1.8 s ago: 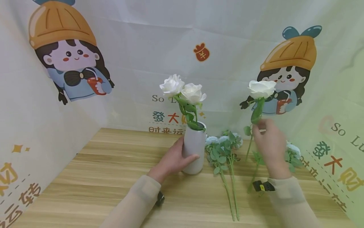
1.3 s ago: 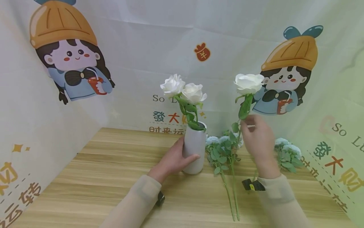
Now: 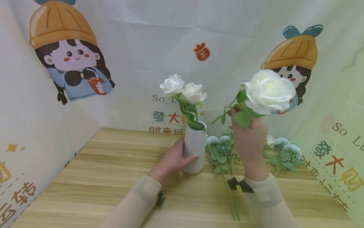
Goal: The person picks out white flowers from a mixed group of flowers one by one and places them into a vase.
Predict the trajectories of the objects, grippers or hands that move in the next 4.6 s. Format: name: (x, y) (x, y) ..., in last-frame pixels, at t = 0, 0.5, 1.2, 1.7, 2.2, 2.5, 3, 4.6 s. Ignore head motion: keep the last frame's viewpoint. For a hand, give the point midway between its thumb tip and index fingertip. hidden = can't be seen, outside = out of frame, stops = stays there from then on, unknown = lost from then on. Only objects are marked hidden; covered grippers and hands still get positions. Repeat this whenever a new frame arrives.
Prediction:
white rose with leafy stem: (267, 94) (256, 98) (233, 95) (214, 98) (209, 103) (207, 106) (193, 112) (192, 111)
right hand: (225, 109) (215, 112) (206, 117) (199, 123) (199, 123) (198, 123) (195, 129) (229, 137)

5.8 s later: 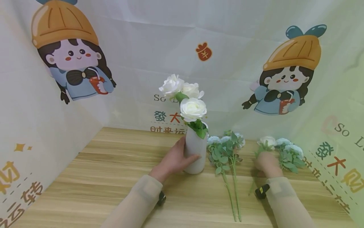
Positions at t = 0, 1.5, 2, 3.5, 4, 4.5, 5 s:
white rose with leafy stem: hidden (257, 100) (259, 92) (242, 71) (246, 62) (301, 67) (304, 77)

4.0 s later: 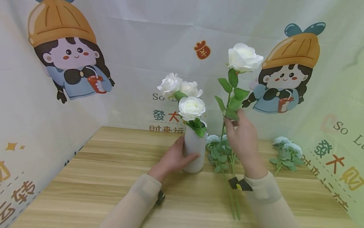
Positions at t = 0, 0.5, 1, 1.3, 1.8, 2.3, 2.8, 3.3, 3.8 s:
white rose with leafy stem: (244, 60) (299, 65) (303, 75) (272, 76) (228, 79) (238, 91) (238, 91) (220, 98) (217, 97)
right hand: (221, 115) (228, 108) (222, 108) (213, 110) (202, 117) (203, 121) (210, 114) (202, 119) (201, 121)

